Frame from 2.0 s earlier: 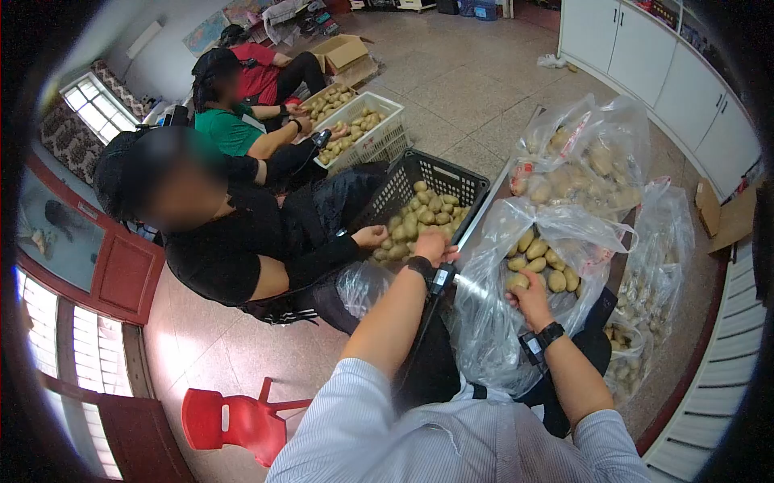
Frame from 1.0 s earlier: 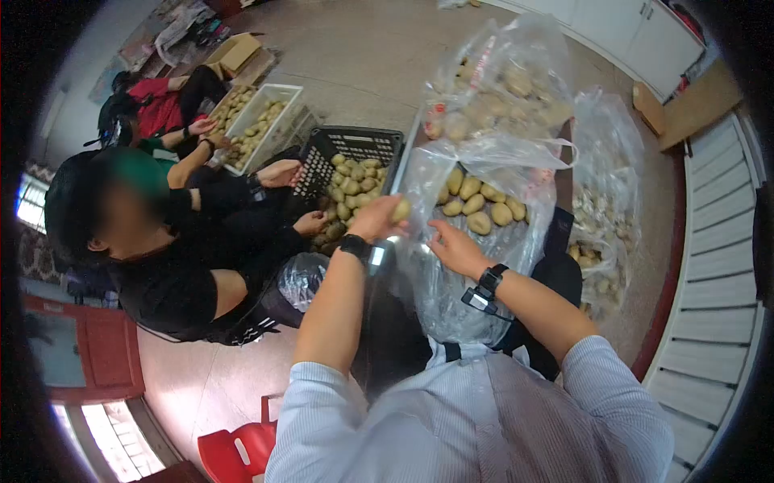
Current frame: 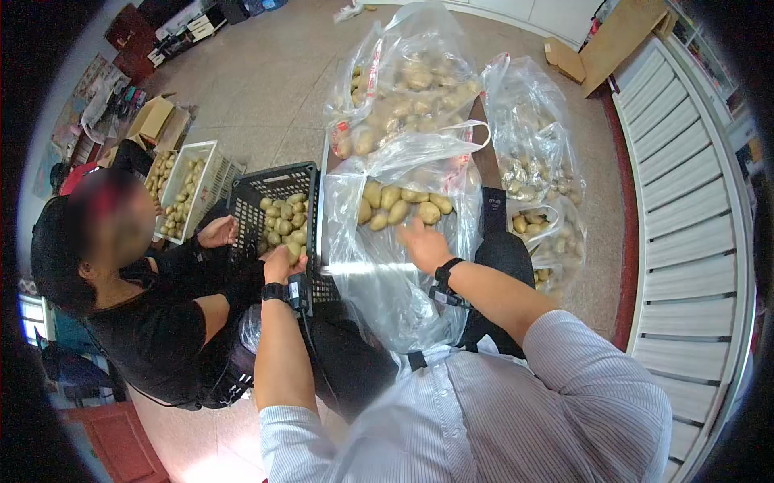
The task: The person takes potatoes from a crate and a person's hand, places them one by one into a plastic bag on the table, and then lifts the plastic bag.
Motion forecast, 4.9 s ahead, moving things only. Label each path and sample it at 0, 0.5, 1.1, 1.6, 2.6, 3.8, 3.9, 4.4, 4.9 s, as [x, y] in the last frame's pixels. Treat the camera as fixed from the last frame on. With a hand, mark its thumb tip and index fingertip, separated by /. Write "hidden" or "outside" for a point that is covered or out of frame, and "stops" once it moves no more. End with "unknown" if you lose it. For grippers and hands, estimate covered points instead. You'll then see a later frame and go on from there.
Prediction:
yellow potato: [403, 231] [401, 248] [393, 252] [384, 258] [319, 245] hidden hidden hidden hidden
yellow potato: hidden hidden hidden hidden [391, 216] [400, 236] [400, 241] [397, 245] [377, 252]
left hand: [284, 244]/[293, 246] [293, 249]/[287, 251] [295, 262]/[283, 261] [317, 250]/[313, 247] [308, 227]/[317, 231] [294, 250]/[286, 245] [302, 248]/[288, 247] [287, 257]/[283, 263] [295, 234]/[300, 232]
right hand: [412, 239]/[404, 229] [410, 253]/[400, 238] [391, 248]/[392, 249] [387, 246]/[386, 258] [391, 225]/[390, 205] [409, 243]/[399, 227] [408, 244]/[399, 231] [394, 245]/[398, 236] [377, 254]/[383, 254]

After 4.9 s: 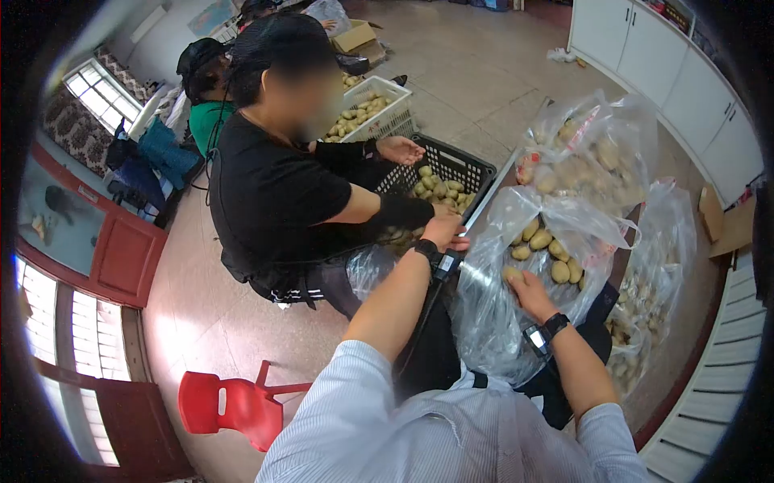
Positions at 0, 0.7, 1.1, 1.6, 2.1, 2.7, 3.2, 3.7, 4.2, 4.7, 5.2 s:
yellow potato: [512, 275] [501, 253] [485, 240] [456, 226] [450, 223] hidden hidden hidden hidden hidden hidden
yellow potato: [560, 272] [560, 272] [560, 272] [558, 266] [554, 271] [538, 284] [534, 290] [533, 277] [499, 259] [477, 236] [456, 227]
left hand: [459, 215]/[462, 217] [500, 238]/[499, 245] [486, 225]/[486, 231] [454, 215]/[457, 219] [456, 232]/[445, 230] [437, 236]/[430, 235] [454, 215]/[455, 218] [477, 222]/[475, 224] [505, 237]/[505, 251] [480, 216]/[480, 224] [455, 212]/[457, 216]
right hand: [513, 277]/[514, 281] [501, 253]/[502, 252] [521, 263]/[527, 259] [557, 271]/[572, 262] [557, 273]/[568, 265] [542, 290]/[548, 274] [539, 295]/[539, 279] [525, 278]/[531, 268] [507, 250]/[504, 256] [543, 264]/[550, 258] [564, 264]/[580, 252]

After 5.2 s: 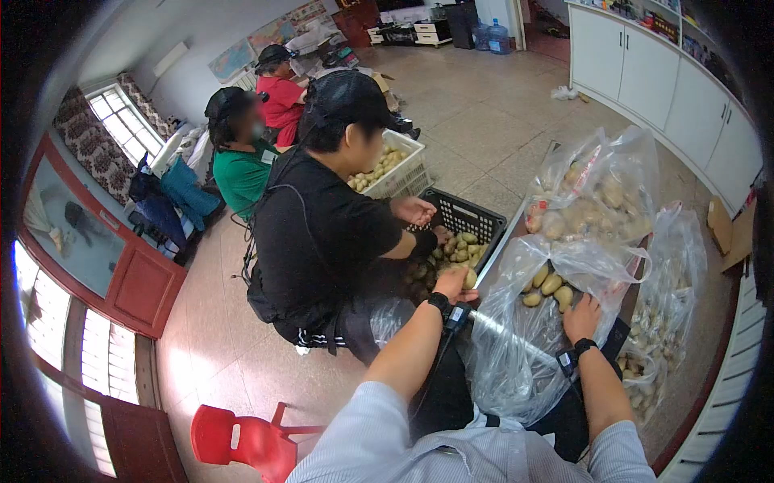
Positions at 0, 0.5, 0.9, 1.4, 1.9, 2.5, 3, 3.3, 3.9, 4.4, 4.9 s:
yellow potato: [551, 284] [551, 284] [551, 284] [551, 284] [551, 284] [551, 284] [551, 284] [551, 284] [539, 303] [531, 313] [536, 304]
left hand: [467, 265]/[469, 268] [470, 282]/[459, 269] [460, 261]/[467, 272] [459, 264]/[464, 272] [460, 264]/[466, 273] [458, 263]/[464, 270] [458, 279]/[453, 276] [453, 288]/[444, 280] [460, 265]/[463, 269] [471, 274]/[471, 276] [482, 273]/[480, 275]
right hand: [572, 306]/[587, 293] [581, 299]/[589, 296] [585, 294]/[591, 303] [586, 293]/[592, 302] [586, 296]/[593, 305] [564, 311]/[581, 301] [552, 316]/[566, 297] [544, 314]/[548, 291] [535, 316]/[538, 298] [539, 315]/[537, 304] [537, 308]/[542, 292]

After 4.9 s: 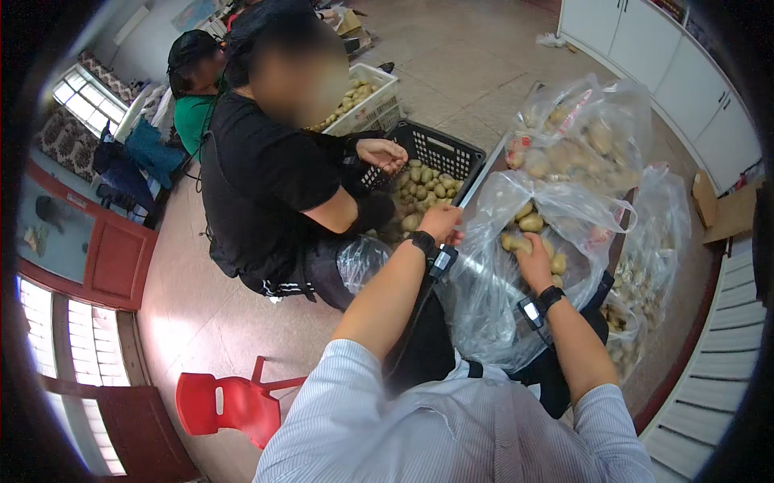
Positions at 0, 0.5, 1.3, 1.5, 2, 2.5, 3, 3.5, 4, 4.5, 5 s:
yellow potato: [521, 244] [497, 239] [476, 218] [460, 216] hidden hidden hidden hidden hidden hidden hidden
yellow potato: hidden [543, 271] [548, 266] [543, 268] [532, 273] [530, 275] [529, 261] [504, 249] [488, 246] [461, 220] hidden
left hand: [461, 208]/[458, 210] [487, 221]/[482, 226] [452, 210]/[457, 211] [443, 213]/[444, 212] [431, 224]/[421, 222] [429, 214]/[427, 220] [455, 207]/[457, 211] [487, 222]/[480, 228] [493, 231]/[492, 235] [457, 204]/[460, 208] [430, 228]/[421, 216]
right hand: [520, 248]/[525, 232] [497, 237]/[488, 234] [528, 275]/[538, 258] [535, 279]/[549, 261] [530, 283]/[538, 265] [524, 278]/[533, 260] [525, 262]/[522, 253] [504, 247]/[493, 245] [496, 244]/[491, 246] [537, 248]/[548, 234] [542, 256]/[545, 243]

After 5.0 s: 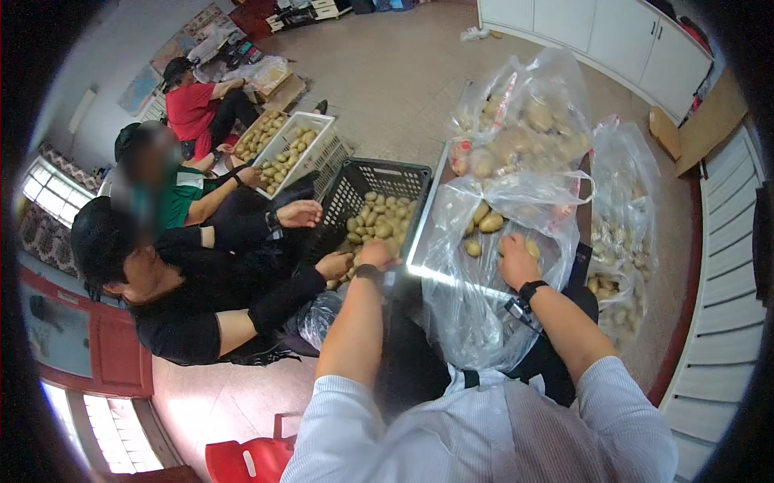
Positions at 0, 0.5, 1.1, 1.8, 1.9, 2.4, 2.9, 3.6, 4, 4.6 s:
yellow potato: [504, 246] [502, 259] [501, 260] [466, 255] [460, 254] [444, 257] [416, 243] hidden hidden hidden
left hand: [394, 256]/[383, 248] [383, 255]/[380, 255] [398, 252]/[391, 254] [419, 233]/[422, 234] [426, 229]/[428, 234] [443, 237]/[448, 249] [411, 230]/[417, 233] [393, 252]/[391, 237] [387, 251]/[381, 249] [377, 256]/[374, 255]
right hand: [506, 253]/[506, 239] [506, 265]/[505, 245] [502, 266]/[502, 245] [469, 254]/[464, 241] [462, 255]/[457, 239] [449, 264]/[444, 238] [488, 261]/[489, 239] [495, 250]/[491, 232] [490, 248]/[484, 233] [498, 238]/[493, 217]

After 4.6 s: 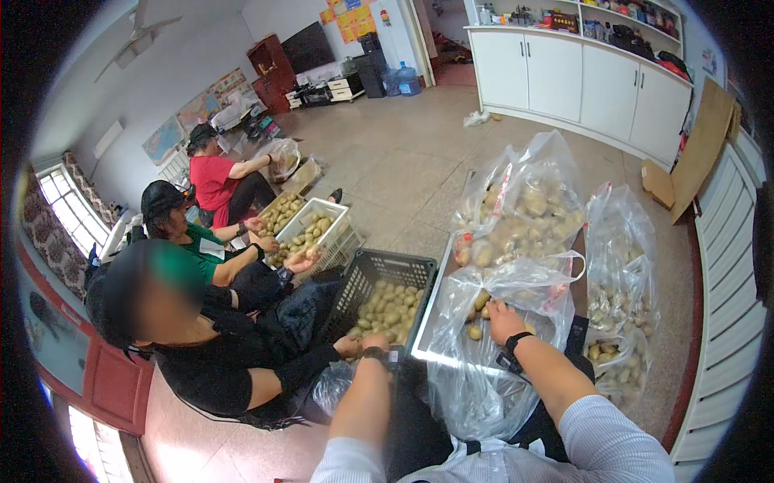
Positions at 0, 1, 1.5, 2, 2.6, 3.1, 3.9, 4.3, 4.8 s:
yellow potato: [487, 310] [483, 348] [451, 340] [438, 333] [417, 328] [409, 330] hidden hidden hidden
yellow potato: [527, 332] [527, 332] [527, 332] [527, 332] hidden hidden [503, 342] [484, 338] [446, 345]
left hand: [386, 340]/[383, 339] [420, 323]/[419, 324] [448, 325]/[447, 332] [437, 317]/[438, 319] [410, 314]/[416, 318] [404, 317]/[406, 319] [394, 342]/[388, 339] [412, 316]/[415, 320] [451, 323]/[455, 331]
right hand: [497, 321]/[492, 303] [486, 352]/[486, 341] [446, 344]/[448, 325] [462, 341]/[469, 318] [516, 328]/[517, 315] [517, 336]/[516, 323] [502, 327]/[500, 330] [477, 340]/[479, 329] [450, 340]/[449, 340]

